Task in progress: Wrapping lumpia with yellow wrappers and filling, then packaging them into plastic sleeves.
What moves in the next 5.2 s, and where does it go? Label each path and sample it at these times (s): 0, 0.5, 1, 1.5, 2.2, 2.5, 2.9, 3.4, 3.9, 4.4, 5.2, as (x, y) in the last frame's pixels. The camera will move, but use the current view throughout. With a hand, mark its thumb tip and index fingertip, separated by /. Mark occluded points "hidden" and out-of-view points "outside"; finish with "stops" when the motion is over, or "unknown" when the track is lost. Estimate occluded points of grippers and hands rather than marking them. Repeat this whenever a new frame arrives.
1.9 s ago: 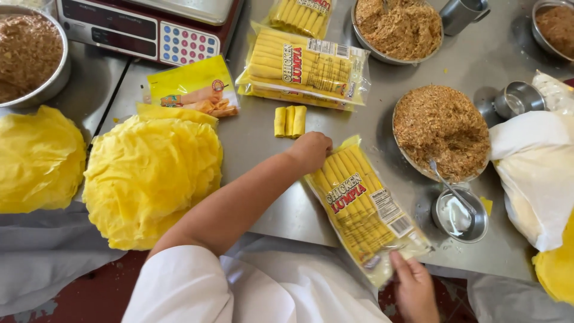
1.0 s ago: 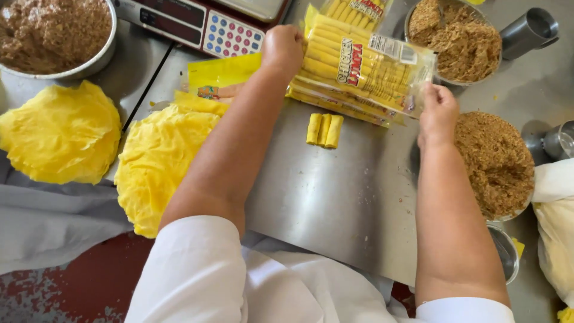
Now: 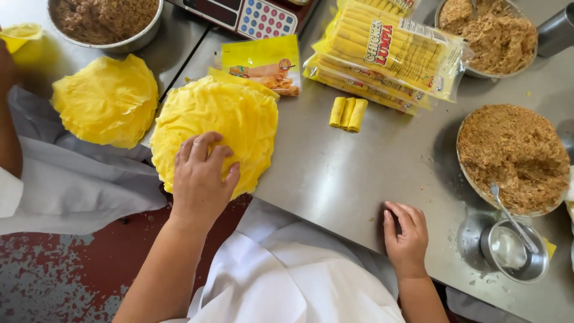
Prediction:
yellow lumpia wrapper: hidden (198, 125) (219, 125) (172, 138) (307, 79) (385, 179) (360, 202) (379, 202) (390, 206) (374, 201) (367, 203)
left hand: (233, 163)/(227, 155) (184, 123)/(187, 120) (244, 134)/(222, 106) (98, 137)/(100, 133) (309, 30)/(302, 39) (361, 159)/(369, 132) (350, 191)/(355, 167) (336, 177)/(335, 160) (406, 181)/(408, 178) (353, 235)/(352, 222) (355, 191)/(365, 174)
right hand: (388, 212)/(387, 204) (386, 214)/(385, 204) (387, 213)/(385, 205) (386, 213)/(385, 204) (383, 212)/(384, 202) (410, 210)/(409, 188) (403, 206)/(391, 188) (422, 218)/(426, 209) (430, 212)/(432, 202) (410, 250)/(409, 235) (365, 189)/(365, 168)

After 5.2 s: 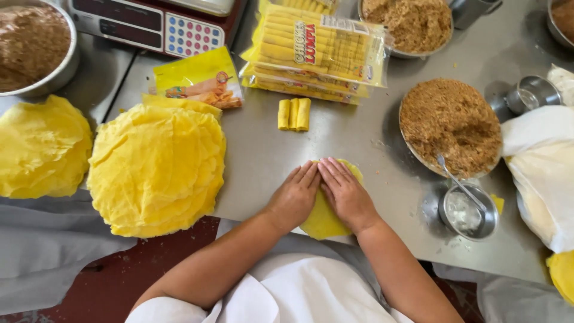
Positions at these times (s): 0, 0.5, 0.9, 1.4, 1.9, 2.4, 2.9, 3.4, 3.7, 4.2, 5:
yellow lumpia wrapper: (328, 199) (326, 194) (331, 195) (334, 193) (335, 195) (334, 194) (332, 194) (331, 193) (330, 195) (341, 184) (333, 181)
metal fork: (460, 184) (460, 184) (451, 174) (487, 169) (474, 155) (414, 188) (363, 209) (356, 205) (383, 189) (461, 171) (461, 171)
left hand: (315, 190)/(320, 172) (315, 196)/(315, 169) (316, 236)/(322, 216) (320, 224)/(320, 224) (321, 224)/(322, 223) (318, 222)/(316, 223) (316, 223)/(313, 225) (316, 222)/(313, 223) (313, 225)/(313, 225) (331, 187)/(329, 182) (315, 192)/(313, 182)
right hand: (323, 186)/(319, 165) (326, 199)/(340, 167) (447, 179)/(455, 174) (506, 191)/(502, 185) (487, 166)/(482, 155) (428, 201)/(423, 192) (386, 223)/(374, 216) (370, 215)/(360, 209) (402, 206)/(394, 194) (420, 179)/(423, 170) (351, 195)/(349, 190)

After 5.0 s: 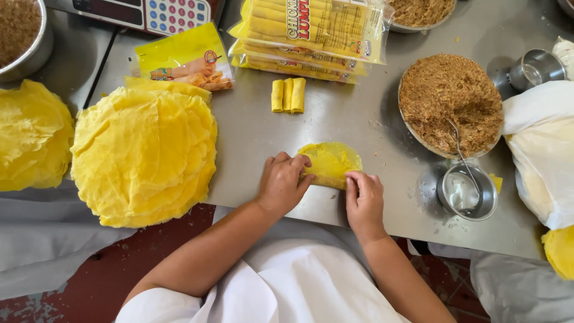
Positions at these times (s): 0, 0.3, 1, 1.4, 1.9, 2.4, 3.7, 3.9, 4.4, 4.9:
yellow lumpia wrapper: (329, 166) (328, 165) (329, 163) (333, 160) (336, 163) (336, 156) (335, 155) (334, 161) (320, 152) (289, 92)
left hand: (311, 178)/(309, 167) (312, 175)/(311, 174) (321, 182)/(321, 168) (324, 181)/(328, 177) (327, 174)/(325, 167) (326, 165)/(327, 159) (331, 158)/(334, 150) (324, 165)/(330, 157) (321, 157)/(323, 144) (289, 76)/(281, 76)
right hand: (348, 180)/(346, 175) (350, 180)/(348, 170) (338, 192)/(333, 175) (337, 194)/(330, 180) (330, 183)/(338, 162) (345, 172)/(341, 162) (333, 164)/(338, 147) (336, 170)/(338, 156) (324, 165)/(327, 149) (322, 164)/(326, 148)

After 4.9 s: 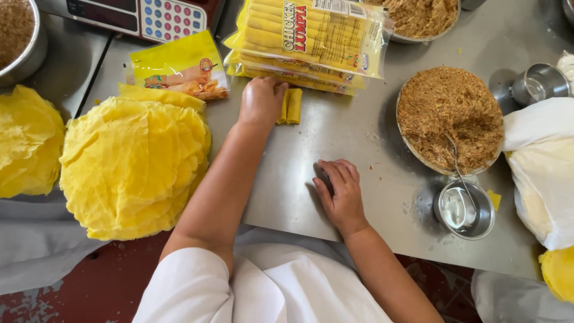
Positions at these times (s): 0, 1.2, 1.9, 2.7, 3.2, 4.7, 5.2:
yellow lumpia wrapper: hidden (132, 148) (42, 86) (320, 194) (338, 200) (322, 199) (323, 197)
crumpled yellow wrapper piece: hidden hidden hidden (293, 167) (285, 154) (150, 136) (150, 136)
left hand: (285, 86)/(277, 85) (117, 146)/(110, 147) (36, 125)/(19, 125) (272, 165)/(272, 163) (297, 186)/(276, 150) (306, 191)/(311, 178) (314, 203)/(310, 177)
right hand: (315, 180)/(319, 163) (315, 181)/(316, 170) (314, 184)/(314, 173) (346, 207)/(345, 206) (362, 212)/(365, 195) (368, 242)/(372, 227) (377, 201)/(382, 186)

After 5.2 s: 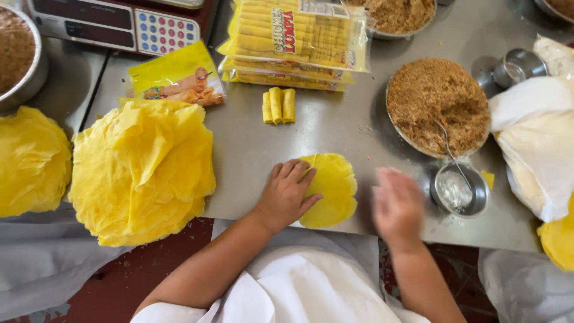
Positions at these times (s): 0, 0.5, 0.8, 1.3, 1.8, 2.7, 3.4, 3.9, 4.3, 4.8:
yellow lumpia wrapper: (326, 189) (320, 192) (324, 190) (329, 189) (329, 189) (328, 191) (325, 192) (329, 185) (330, 175) (325, 175)
metal fork: (450, 156) (450, 156) (450, 156) (454, 161) (494, 130) (453, 162) (361, 200) (447, 161) stops
left hand: (319, 196)/(313, 171) (324, 208)/(309, 165) (318, 231)/(317, 181) (322, 218)/(320, 215) (313, 218)/(313, 214) (312, 218)/(313, 214) (309, 219)/(307, 216) (323, 194)/(318, 193) (326, 196)/(325, 178) (309, 185)/(308, 175)
right hand: (378, 189)/(382, 174) (315, 192)/(332, 160) (332, 197)/(347, 166) (466, 181)/(467, 178) (506, 132)/(502, 131) (475, 169)/(467, 165) (386, 196)/(382, 194) (440, 156)/(443, 153) (335, 199)/(337, 180) (344, 187)/(344, 181)

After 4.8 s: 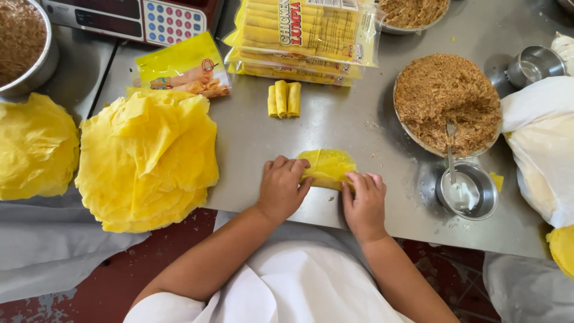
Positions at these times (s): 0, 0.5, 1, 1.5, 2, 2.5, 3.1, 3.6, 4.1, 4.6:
yellow lumpia wrapper: (326, 169) (325, 170) (326, 165) (331, 166) (331, 162) (332, 158) (331, 151) (330, 157) (322, 153) (278, 151)
left hand: (310, 178)/(308, 168) (303, 180)/(308, 177) (318, 179)/(320, 174) (323, 185)/(324, 178) (324, 171)/(322, 168) (321, 156)/(322, 155) (320, 147)/(321, 145) (322, 162)/(326, 156) (321, 161)/(318, 147) (274, 142)/(278, 139)
right hand: (345, 181)/(345, 175) (355, 192)/(348, 183) (335, 194)/(328, 180) (331, 191)/(329, 175) (335, 181)/(334, 171) (345, 167)/(339, 158) (345, 154)/(341, 147) (335, 166)/(335, 153) (326, 165)/(330, 154) (301, 105)/(282, 90)

